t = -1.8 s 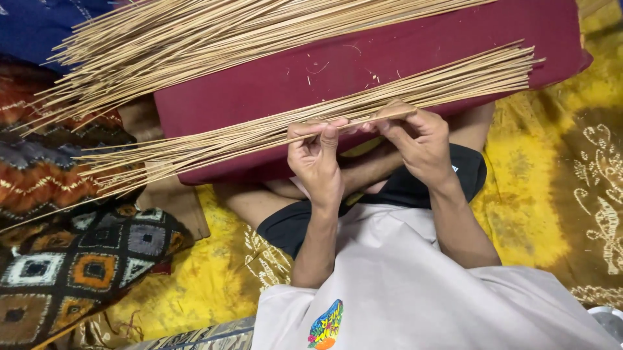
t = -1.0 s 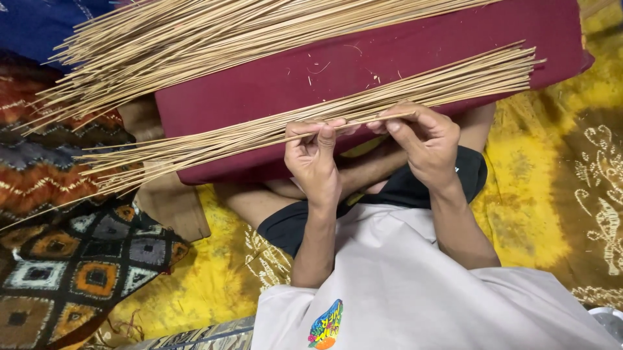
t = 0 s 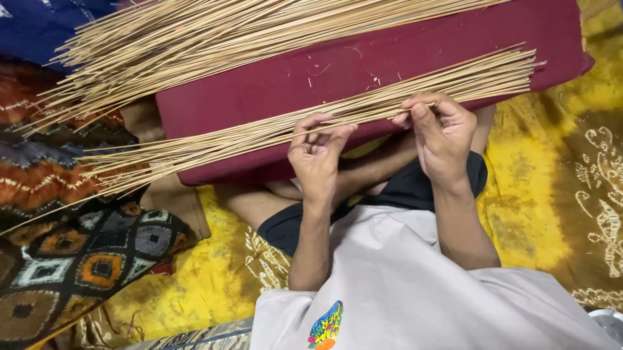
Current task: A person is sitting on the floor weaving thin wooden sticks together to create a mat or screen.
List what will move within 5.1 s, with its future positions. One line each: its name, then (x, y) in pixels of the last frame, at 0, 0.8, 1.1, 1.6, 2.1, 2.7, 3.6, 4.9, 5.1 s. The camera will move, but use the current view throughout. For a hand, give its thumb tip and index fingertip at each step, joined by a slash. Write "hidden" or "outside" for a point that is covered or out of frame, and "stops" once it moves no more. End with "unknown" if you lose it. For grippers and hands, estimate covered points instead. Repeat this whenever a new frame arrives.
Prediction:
thin wooden stick: (243, 151) (289, 135) (316, 128) hidden hidden hidden hidden hidden hidden
thin wooden stick: hidden hidden hidden hidden (311, 47) (387, 69) (539, 118) (567, 98) (569, 101)
left hand: (349, 128)/(328, 116) (209, 151)/(224, 150) (224, 141)/(241, 164) (292, 87)/(287, 78) (280, 46)/(276, 50) (276, 76)/(299, 79) (269, 129)/(288, 125) (342, 132)/(343, 128) (339, 128)/(340, 129)
right hand: (417, 103)/(406, 105) (533, 55)/(533, 62) (520, 56)/(539, 48) (366, 39)/(365, 29) (340, 11)/(341, 12) (381, 70)/(375, 57) (414, 109)/(400, 110) (419, 111)/(402, 123) (418, 114)/(401, 124)

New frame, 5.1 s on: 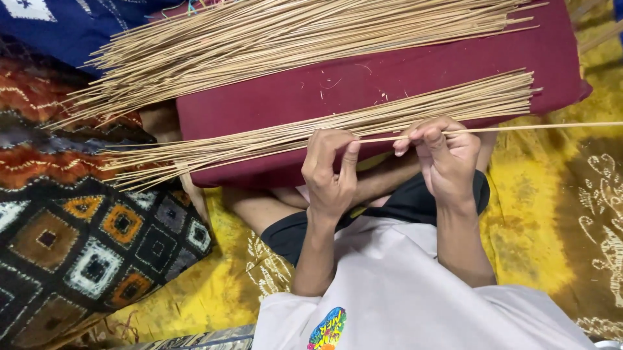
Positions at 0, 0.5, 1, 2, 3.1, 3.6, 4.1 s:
thin wooden stick: (582, 124) (580, 137) (577, 135) (570, 133) (562, 130) (550, 126) (532, 132)
left hand: (358, 139)/(359, 140) (346, 142)/(359, 160) (351, 149)/(359, 146) (355, 146)/(362, 144) (352, 145)/(361, 143) (346, 144)/(358, 141) (339, 142)/(355, 140)
right hand: (433, 130)/(416, 139) (424, 136)/(406, 146) (426, 138)/(408, 148) (419, 139)/(401, 152) (422, 133)/(404, 140) (412, 129)/(397, 133) (403, 136)/(393, 138)

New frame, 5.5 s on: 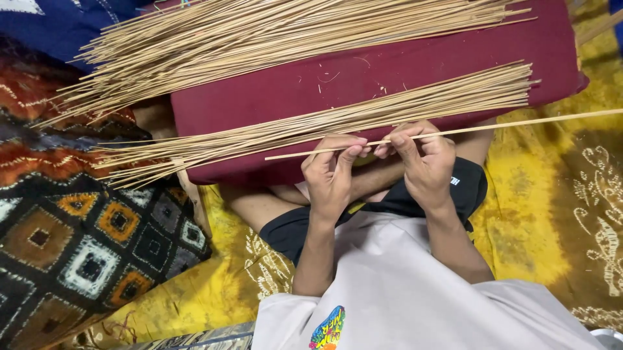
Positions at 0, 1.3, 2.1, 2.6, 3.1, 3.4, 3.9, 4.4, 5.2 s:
thin wooden stick: (524, 122) (501, 129) (458, 135) (446, 132) (440, 134) (421, 134) (411, 140) (389, 139) (348, 149)
left hand: (362, 142)/(368, 142) (349, 140)/(365, 138) (356, 141)/(367, 141) (335, 141)/(350, 139) (350, 142)/(360, 142) (330, 141)/(348, 141) (348, 142)/(357, 140) (346, 142)/(357, 140) (348, 144)/(347, 142)
right hand: (392, 133)/(388, 144) (406, 137)/(391, 138) (398, 140)/(393, 140) (408, 135)/(401, 136) (395, 139)/(391, 140) (416, 132)/(405, 133) (383, 148)/(382, 142) (402, 135)/(394, 137) (393, 140)/(384, 142)

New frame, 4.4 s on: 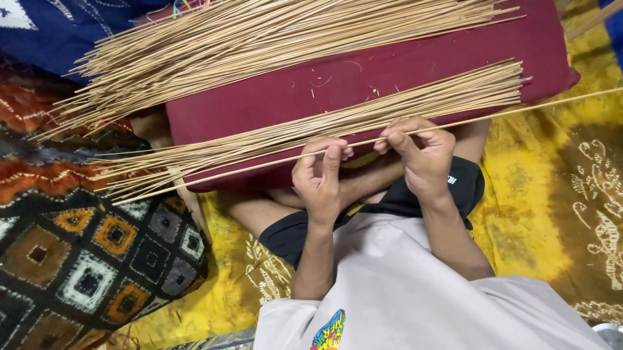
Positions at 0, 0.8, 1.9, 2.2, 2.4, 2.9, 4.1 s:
thin wooden stick: (380, 139) (340, 151) (347, 145) (331, 146) (334, 144) (317, 147) (295, 160)
left hand: (336, 143)/(347, 141) (338, 146)/(338, 144) (320, 144)/(298, 152) (333, 140)/(304, 141) (327, 140)/(301, 139) (338, 139)/(307, 136) (352, 147)/(325, 133)
right hand: (392, 134)/(385, 137) (384, 141)/(375, 142) (389, 141)/(377, 138) (395, 128)/(386, 133) (377, 138)/(374, 136) (385, 133)/(380, 136) (407, 122)/(393, 135)

